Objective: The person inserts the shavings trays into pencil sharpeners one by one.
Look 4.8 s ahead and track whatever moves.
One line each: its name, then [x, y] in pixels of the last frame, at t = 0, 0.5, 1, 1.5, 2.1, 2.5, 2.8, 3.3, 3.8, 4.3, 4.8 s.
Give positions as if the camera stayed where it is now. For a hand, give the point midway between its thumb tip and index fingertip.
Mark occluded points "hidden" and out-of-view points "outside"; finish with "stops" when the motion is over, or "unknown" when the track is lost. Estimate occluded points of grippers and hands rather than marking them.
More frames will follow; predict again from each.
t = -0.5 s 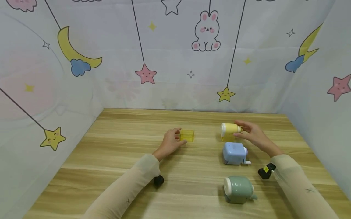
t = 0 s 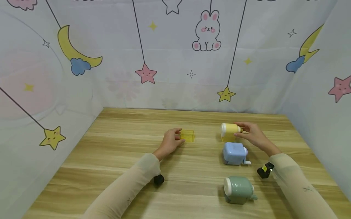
transparent yellow shavings tray: [187, 136] [187, 136] [189, 136] [192, 136] [194, 136] [198, 136] [200, 136] [204, 136] [206, 136] [209, 135] [210, 136]
left hand: [181, 134] [181, 134] [183, 134] [185, 134] [188, 134] [191, 134] [193, 134] [197, 134] [198, 134] [201, 134] [203, 134]

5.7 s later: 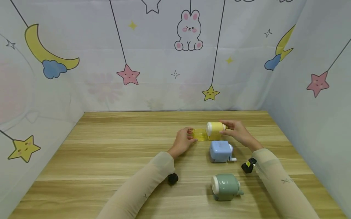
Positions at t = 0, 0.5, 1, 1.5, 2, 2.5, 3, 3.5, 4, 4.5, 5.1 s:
left hand: [192, 134] [193, 134] [194, 134] [195, 134] [196, 133] [196, 134] [197, 134] stops

